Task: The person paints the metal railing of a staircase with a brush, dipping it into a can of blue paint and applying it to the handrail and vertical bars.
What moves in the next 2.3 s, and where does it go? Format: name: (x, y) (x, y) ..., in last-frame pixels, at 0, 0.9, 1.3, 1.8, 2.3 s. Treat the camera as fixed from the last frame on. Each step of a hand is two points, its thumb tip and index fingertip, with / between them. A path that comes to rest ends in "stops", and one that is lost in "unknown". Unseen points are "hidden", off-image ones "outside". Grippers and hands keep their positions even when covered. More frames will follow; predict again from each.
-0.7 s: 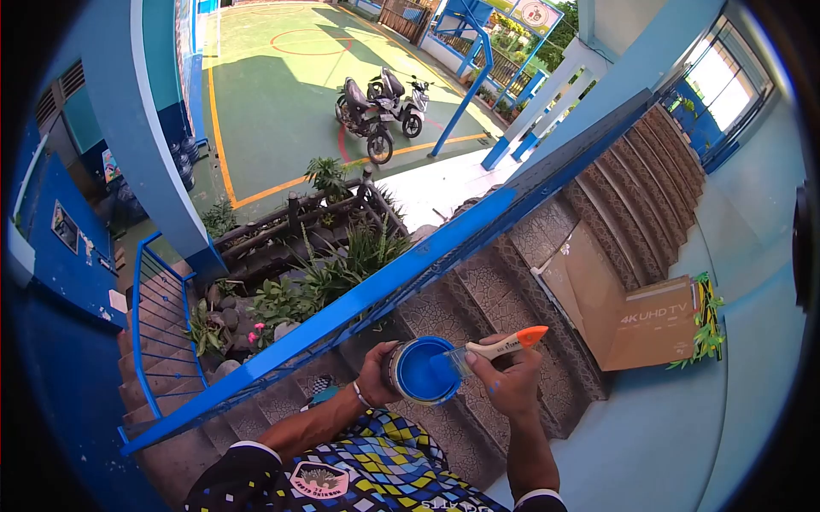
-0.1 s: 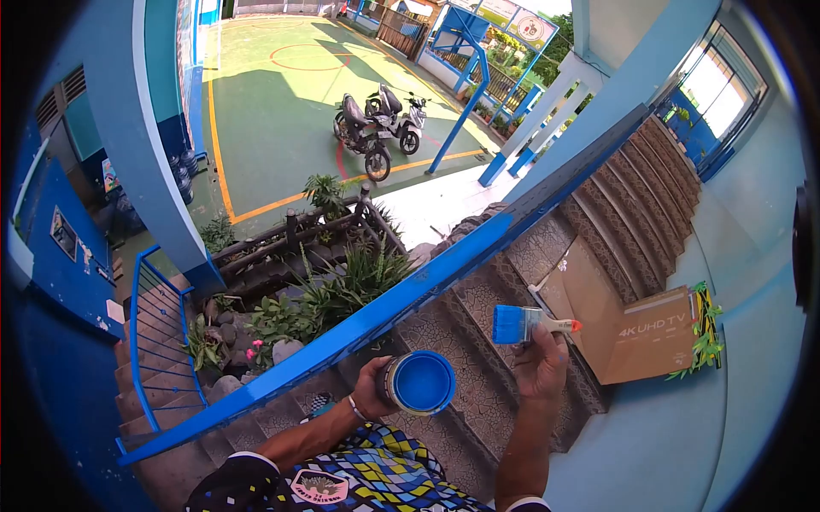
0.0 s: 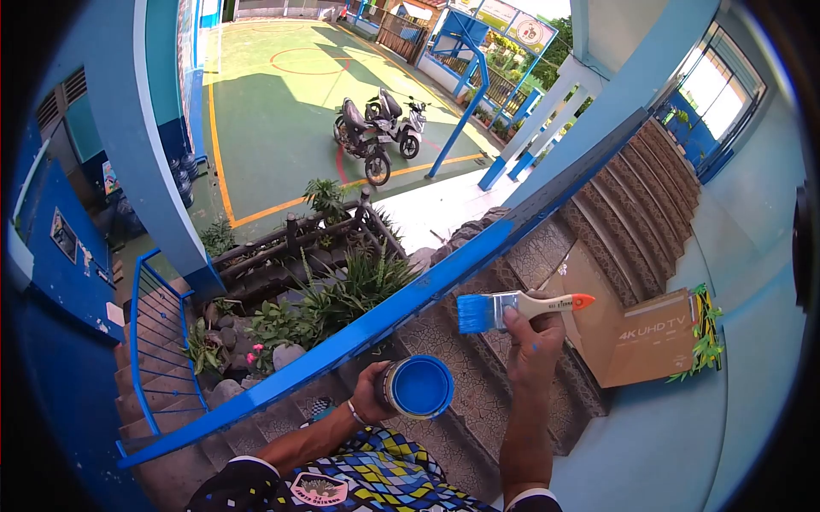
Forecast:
paintbrush with orange-tipped handle: (521, 308) (476, 250) (413, 293) (441, 274) (292, 398)
left hand: (387, 362)/(412, 367) (376, 360)/(400, 364) (374, 361)/(400, 366) (375, 363)/(400, 368) (374, 359)/(384, 349)
right hand: (510, 308)/(524, 293) (458, 259)/(465, 243) (421, 287)/(415, 270) (415, 287)/(424, 269) (308, 390)/(291, 369)

